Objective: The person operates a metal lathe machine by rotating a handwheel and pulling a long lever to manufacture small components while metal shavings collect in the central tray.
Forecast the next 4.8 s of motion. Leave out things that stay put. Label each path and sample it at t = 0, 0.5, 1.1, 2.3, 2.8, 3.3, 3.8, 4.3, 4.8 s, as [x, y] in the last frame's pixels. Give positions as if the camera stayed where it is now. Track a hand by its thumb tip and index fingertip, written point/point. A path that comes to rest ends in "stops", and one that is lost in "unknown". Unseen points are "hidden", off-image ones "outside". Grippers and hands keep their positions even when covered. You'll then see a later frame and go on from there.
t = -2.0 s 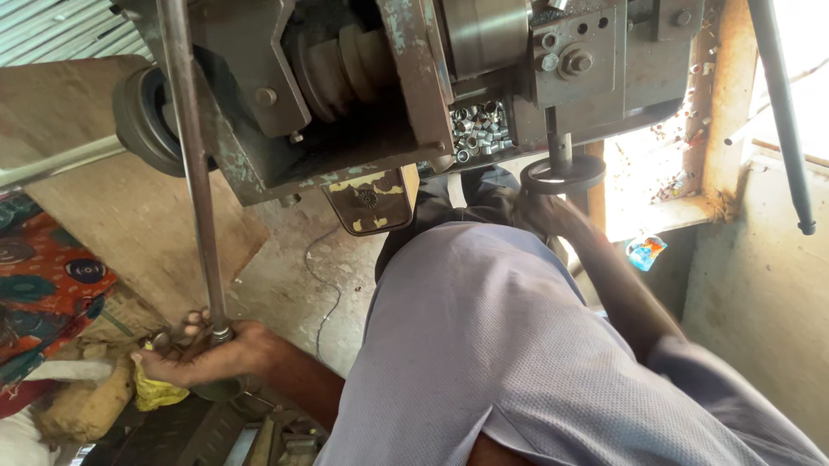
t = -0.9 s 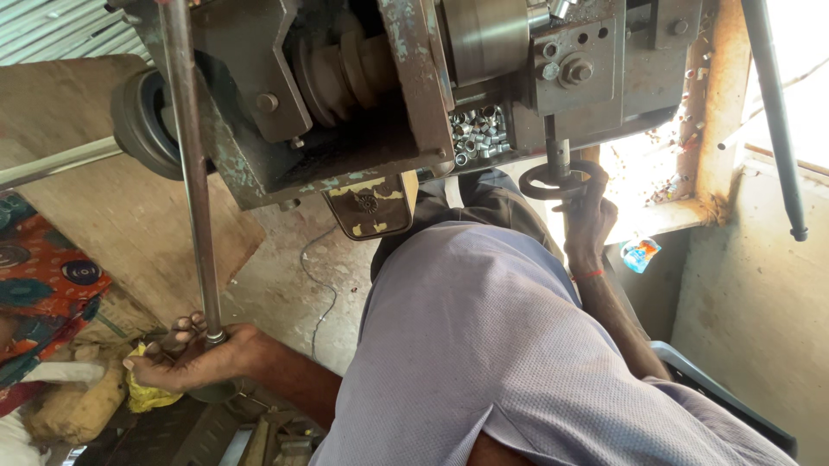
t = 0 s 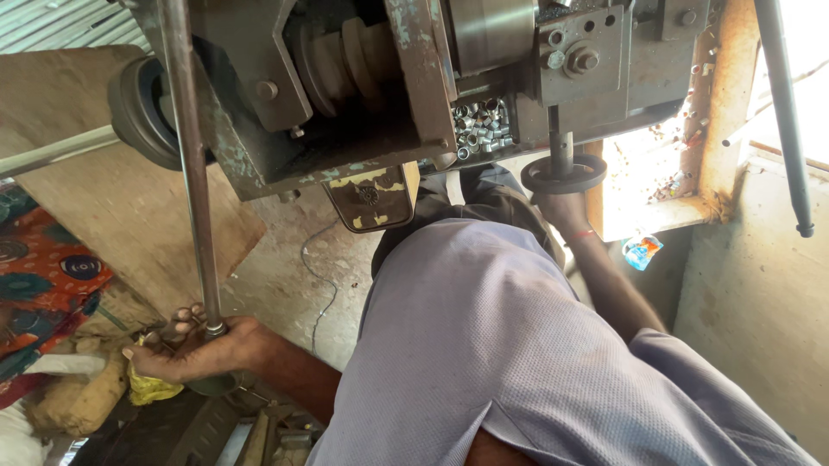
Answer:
left hand: [131, 353]/[157, 334] [202, 324]/[165, 345] [129, 355]/[155, 339] [127, 355]/[156, 337] [157, 364]/[162, 338] [127, 356]/[155, 339] [130, 355]/[156, 334] [135, 353]/[153, 329] [139, 358]/[150, 336]
right hand: [529, 178]/[535, 175] [545, 175]/[544, 159] [546, 182]/[543, 177] [525, 174]/[531, 183] [555, 167]/[550, 162] [570, 178]/[567, 166] [608, 171]/[579, 162] [632, 169]/[585, 198] [576, 177]/[574, 189]

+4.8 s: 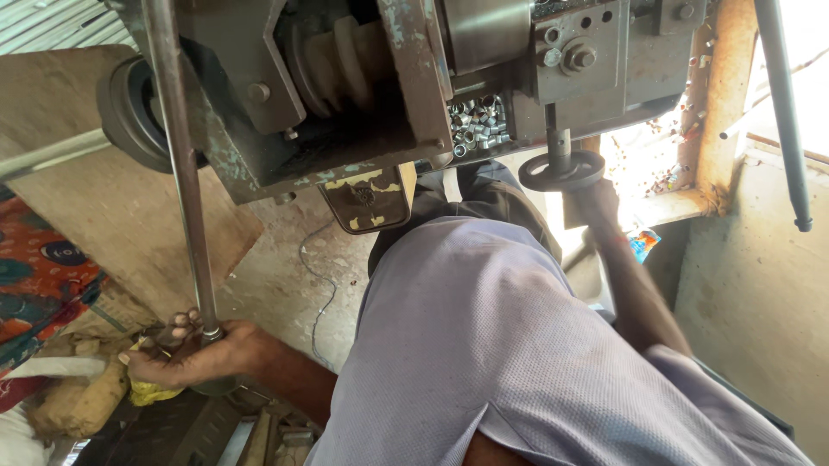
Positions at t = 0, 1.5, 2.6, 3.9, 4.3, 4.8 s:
left hand: [136, 363]/[147, 340] [134, 364]/[151, 342] [153, 363]/[171, 338] [128, 359]/[150, 339] stops
right hand: [574, 173]/[572, 185] [617, 163]/[570, 173] [540, 162]/[544, 157] [621, 170]/[576, 196] [568, 170]/[548, 183] [533, 195]/[532, 202]

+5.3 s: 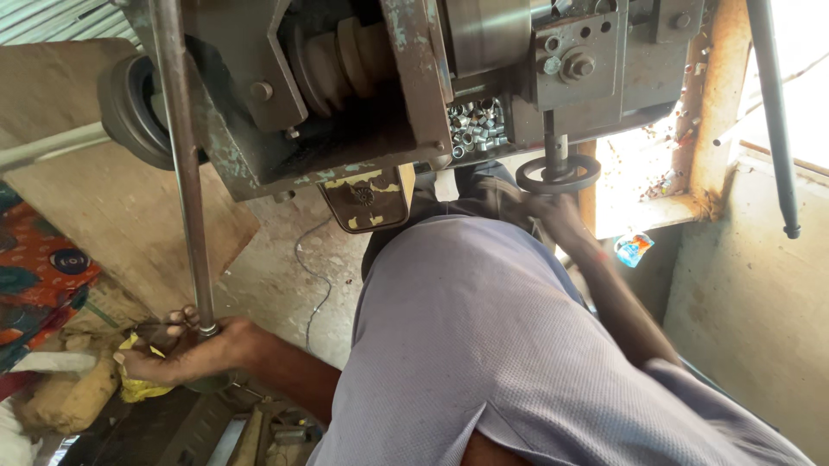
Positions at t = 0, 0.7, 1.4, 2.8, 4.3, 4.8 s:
left hand: [119, 358]/[142, 337] [128, 353]/[155, 335] [127, 353]/[150, 332] [136, 354]/[139, 327] [149, 359]/[164, 335] [132, 354]/[141, 329]
right hand: [533, 191]/[535, 184] [611, 171]/[578, 159] [516, 179]/[520, 182] [552, 188]/[559, 172] [533, 173]/[540, 150] [561, 175]/[554, 166]

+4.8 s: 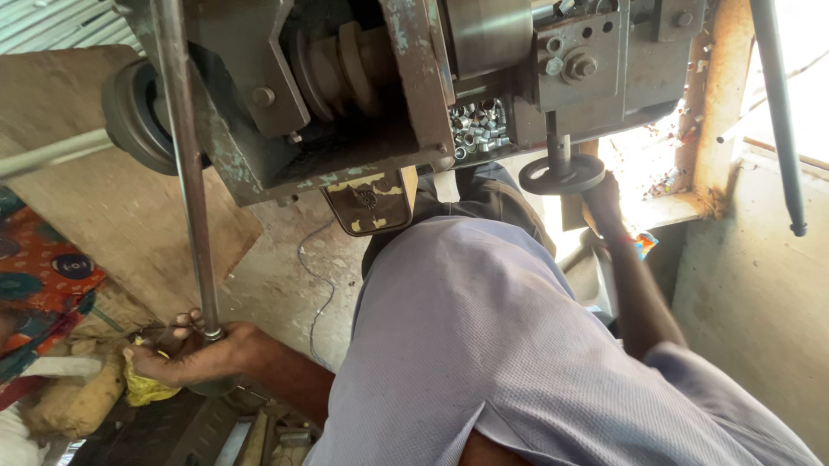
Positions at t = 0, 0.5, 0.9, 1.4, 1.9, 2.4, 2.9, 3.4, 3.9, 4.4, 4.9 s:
left hand: [137, 359]/[146, 334] [126, 362]/[159, 343] [132, 361]/[156, 341] [132, 359]/[154, 337] [151, 367]/[166, 344] [128, 359]/[155, 342] [130, 364]/[158, 345] [139, 363]/[159, 334] [134, 362]/[158, 335] stops
right hand: [563, 175]/[557, 166] [594, 176]/[578, 167] [631, 170]/[590, 203] [567, 171]/[564, 183] [539, 163]/[543, 157] [541, 177]/[548, 165] [618, 172]/[577, 200] [525, 179]/[528, 182] [528, 188]/[525, 185] [548, 189]/[538, 185] [598, 170]/[562, 196]

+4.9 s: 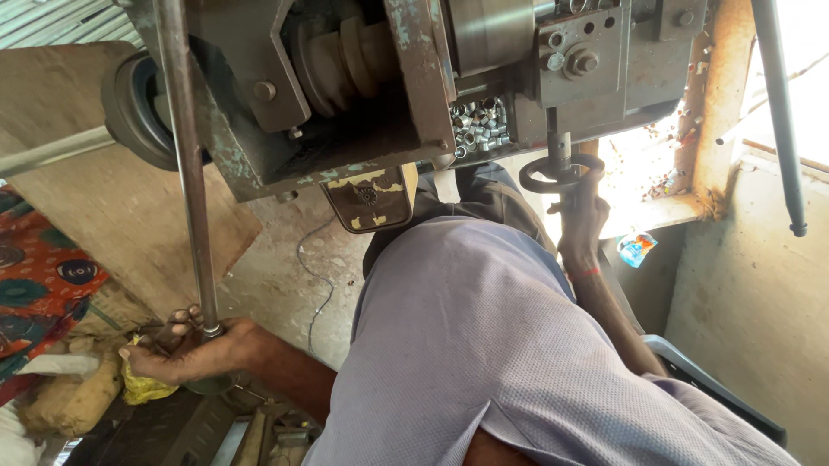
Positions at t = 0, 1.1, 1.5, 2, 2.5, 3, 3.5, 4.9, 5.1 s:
left hand: [129, 356]/[153, 336] [140, 356]/[153, 324] [175, 355]/[144, 337] [139, 361]/[141, 332] [133, 358]/[153, 332] [138, 363]/[148, 332] [149, 363]/[158, 331] [131, 355]/[158, 332] [136, 357]/[156, 331]
right hand: [598, 170]/[563, 196] [568, 187]/[555, 186] [539, 165]/[542, 150] [537, 186]/[531, 175] [619, 169]/[572, 175] [510, 179]/[520, 183] [530, 179]/[541, 162] [628, 170]/[586, 201] [560, 174]/[548, 186]

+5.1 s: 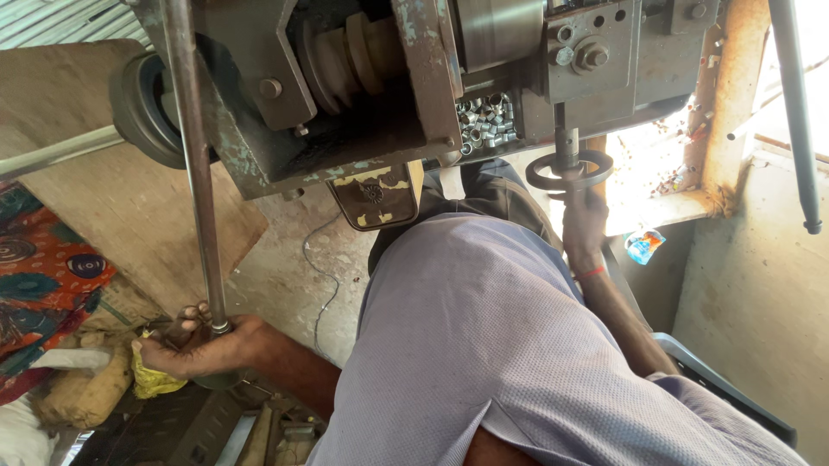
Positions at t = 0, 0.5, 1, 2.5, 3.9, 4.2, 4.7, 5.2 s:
left hand: [146, 353]/[165, 327] [137, 352]/[157, 329] [137, 349]/[165, 327] [139, 350]/[160, 325] [138, 352]/[158, 330] [139, 356]/[155, 329] [164, 356]/[148, 330] [179, 322]/[139, 333]
right hand: [567, 171]/[555, 182] [539, 196]/[532, 201] [525, 188]/[534, 168] [530, 173]/[537, 175] [601, 173]/[576, 172] [631, 168]/[590, 194] [585, 175]/[573, 169] [557, 195]/[539, 194]

